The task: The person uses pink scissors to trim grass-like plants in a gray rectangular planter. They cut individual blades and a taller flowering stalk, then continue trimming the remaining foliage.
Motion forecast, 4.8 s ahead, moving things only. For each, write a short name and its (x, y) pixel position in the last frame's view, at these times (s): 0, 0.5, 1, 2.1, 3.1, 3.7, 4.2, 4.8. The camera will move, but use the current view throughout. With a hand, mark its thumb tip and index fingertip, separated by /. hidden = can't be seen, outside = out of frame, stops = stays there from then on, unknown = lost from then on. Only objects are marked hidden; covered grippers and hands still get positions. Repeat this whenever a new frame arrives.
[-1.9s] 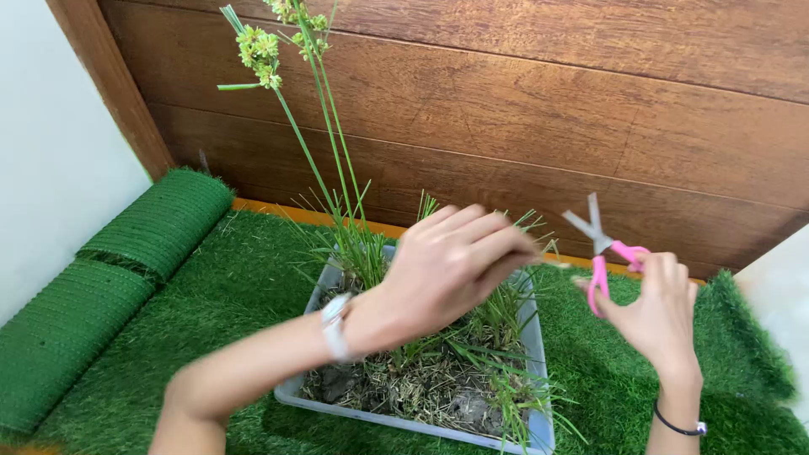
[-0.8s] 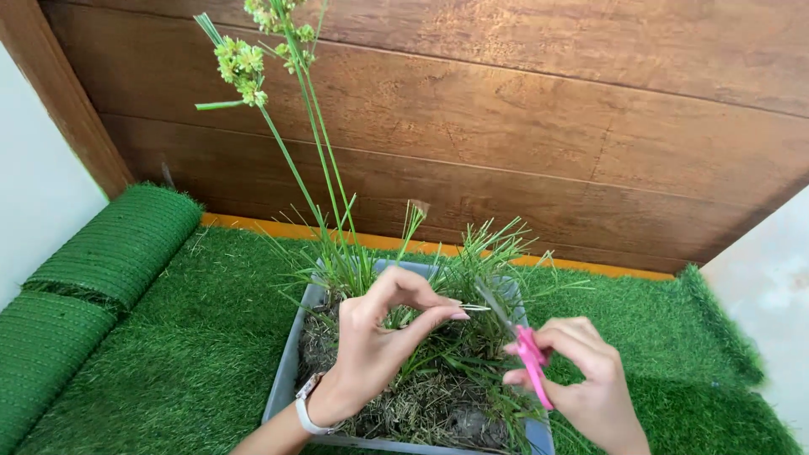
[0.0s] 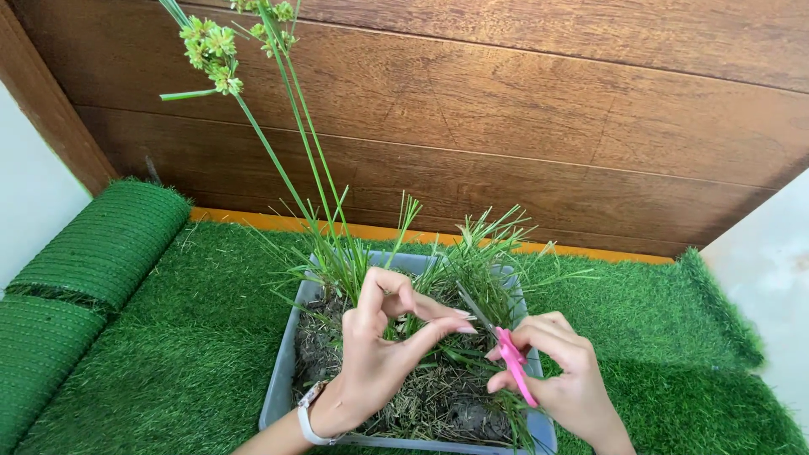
pink-handled scissors: (498, 335) (494, 340) (485, 347) (484, 344) (499, 342) (513, 339) (592, 363) (446, 404)
left hand: (457, 323)/(409, 306) (451, 320)/(404, 298) (454, 333)/(416, 280) (451, 339)/(398, 252) (447, 334)/(449, 322) (445, 331)/(452, 320) (394, 301)/(373, 288) (417, 272)/(405, 265)
right hand: (482, 393)/(500, 362) (480, 393)/(497, 367) (474, 404)/(504, 363) (481, 389)/(507, 369) (478, 403)/(509, 368) (495, 380)/(520, 370) (577, 387)/(582, 347) (482, 421)/(483, 388)

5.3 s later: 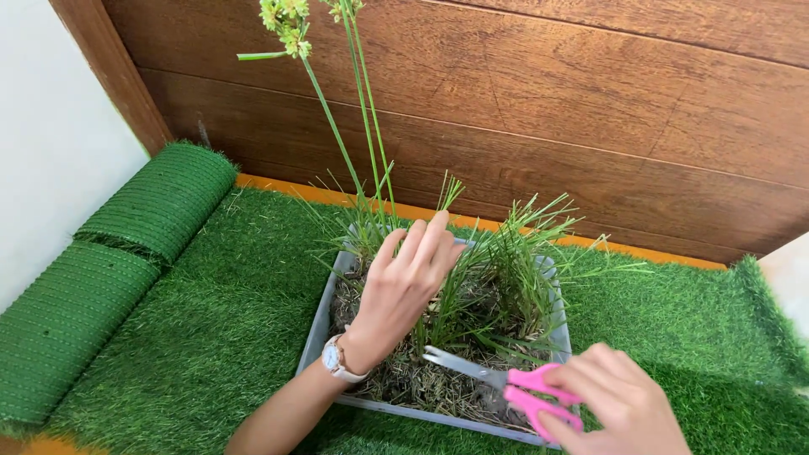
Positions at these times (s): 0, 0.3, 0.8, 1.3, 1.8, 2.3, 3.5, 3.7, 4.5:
pink-handled scissors: (501, 379) (582, 354) (775, 333) (796, 340) (675, 276) (521, 348) (529, 317) (532, 330) (527, 330)
short green grass piece: hidden hidden hidden hidden hidden hidden (452, 305) (484, 302) (500, 304)
left hand: (455, 243)/(433, 234) (466, 259)/(450, 235) (400, 245)/(386, 234) (354, 202)/(339, 181) (312, 227)/(295, 190) (408, 347)/(414, 328) (436, 320)/(438, 305) (459, 306)/(457, 293) (477, 314)/(477, 302)
right hand: (531, 406)/(537, 387) (606, 369)/(616, 339) (750, 357)/(738, 335) outside/(784, 358) (640, 324)/(723, 277) (550, 414)/(556, 338) (544, 380)/(552, 317) (516, 426)/(540, 315) (500, 396)/(531, 328)

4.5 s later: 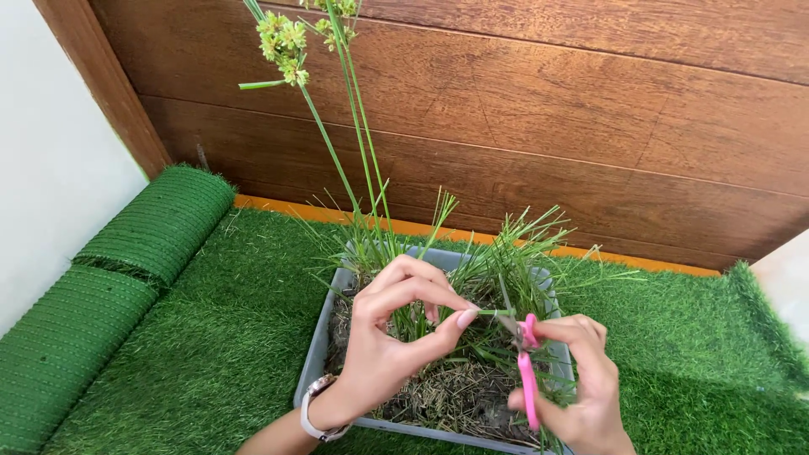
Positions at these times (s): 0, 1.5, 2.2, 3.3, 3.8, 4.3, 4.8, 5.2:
pink-handled scissors: (521, 337) (509, 342) (520, 335) (633, 307) (586, 298) (582, 290) (582, 290) (589, 286)
short green grass piece: (489, 312) (485, 323) (465, 295) hidden hidden hidden hidden hidden
left hand: (467, 323)/(467, 311) (470, 329)/(475, 319) (458, 308)/(454, 297) (374, 270)/(366, 250) (428, 294)/(410, 261) unknown
right hand: (497, 405)/(525, 335) (496, 418)/(519, 346) (512, 395)/(522, 342) (616, 338)/(653, 281) (615, 323)/(646, 287) (614, 330)/(636, 287) (610, 316)/(636, 282) (616, 313)/(646, 280)

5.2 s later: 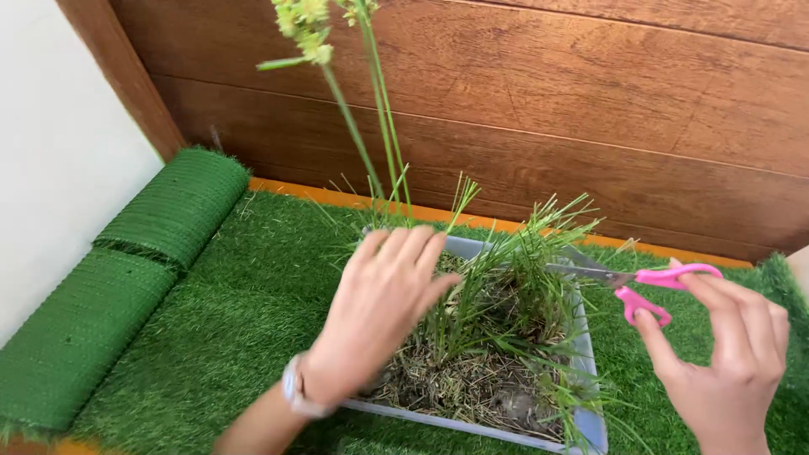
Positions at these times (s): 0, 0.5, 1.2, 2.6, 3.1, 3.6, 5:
pink-handled scissors: (619, 281) (640, 267) (740, 268) (754, 280) (668, 317) (665, 321) (775, 316)
bunch of tall flowering stalks: (373, 111) (373, 111) (373, 111) (373, 111) (380, 112) (358, 119) (455, 157)
left hand: (462, 278)/(433, 242) (427, 239)/(424, 209) (429, 260)/(430, 214) (329, 207)/(302, 164) (413, 221)/(386, 143) (408, 216)/(395, 156) (386, 219)/(409, 177)
right hand: (647, 310)/(685, 277) (661, 315)/(675, 291) (705, 320)/(711, 283) (725, 333)/(752, 300) (683, 364)/(700, 340) (692, 371)/(702, 343) (720, 375)/(793, 338)

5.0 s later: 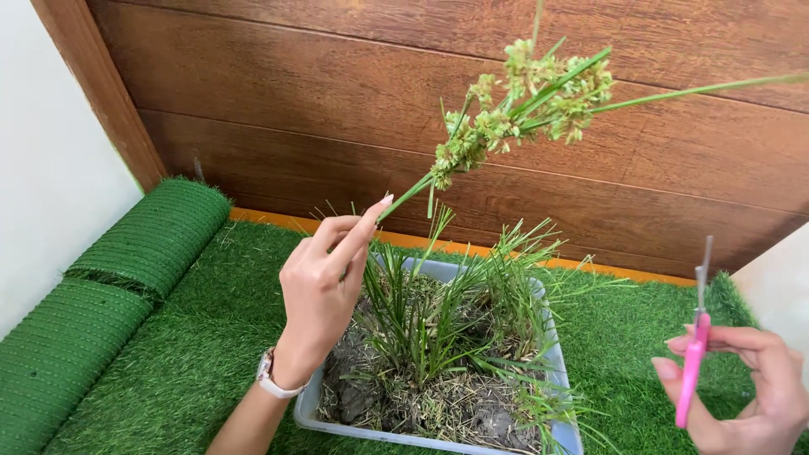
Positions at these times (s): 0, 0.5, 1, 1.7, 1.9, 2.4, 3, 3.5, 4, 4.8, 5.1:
pink-handled scissors: (700, 316) (600, 287) (615, 309) (627, 331) (621, 335) (611, 324) (603, 317) (630, 332) (719, 385) outside outside
bunch of tall flowering stalks: (423, 185) (462, 214) (481, 244) (498, 254) (499, 256) (496, 261) (496, 262) (494, 259) (491, 258) (476, 236) (474, 226)
left hand: (365, 240)/(385, 202) (375, 250)/(402, 213) (379, 250)/(415, 224) (378, 250)/(421, 228) (379, 253)/(423, 230) (380, 254)/(424, 233) (382, 256)/(424, 233) (382, 256)/(422, 233) (379, 254)/(419, 230) (367, 248)/(406, 220) (363, 242)/(403, 212)
right hand: (662, 371)/(715, 334) (594, 360)/(636, 331) (611, 391)/(641, 351) (614, 409)/(639, 369) (609, 411)/(640, 365) (601, 401)/(642, 359) (597, 395)/(633, 365) (611, 411)/(650, 369) outside/(687, 406) (760, 402)/(789, 395) (754, 384)/outside

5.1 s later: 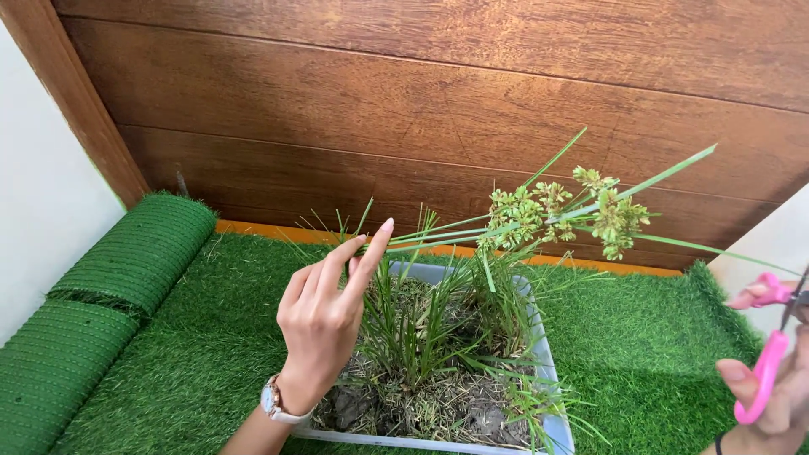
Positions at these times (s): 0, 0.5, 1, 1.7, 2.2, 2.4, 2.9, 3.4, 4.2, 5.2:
pink-handled scissors: (795, 301) (798, 307) (756, 285) (739, 281) (737, 289) (740, 290) (751, 302) (738, 293) (771, 292) (665, 304)
bunch of tall flowering stalks: (450, 234) (444, 229) (442, 229) (443, 232) (442, 231) (444, 231) (443, 231) (444, 233) (445, 233) (459, 253)
right hand: (728, 369)/(790, 303) (730, 357)/(765, 283) (700, 306)/(746, 292) (682, 298)/(724, 297) (675, 330)/(712, 293) (671, 335)/(712, 289) (673, 345)/(708, 287) (659, 340)/(720, 290) (668, 300)/(729, 254) (613, 321)/(673, 294)

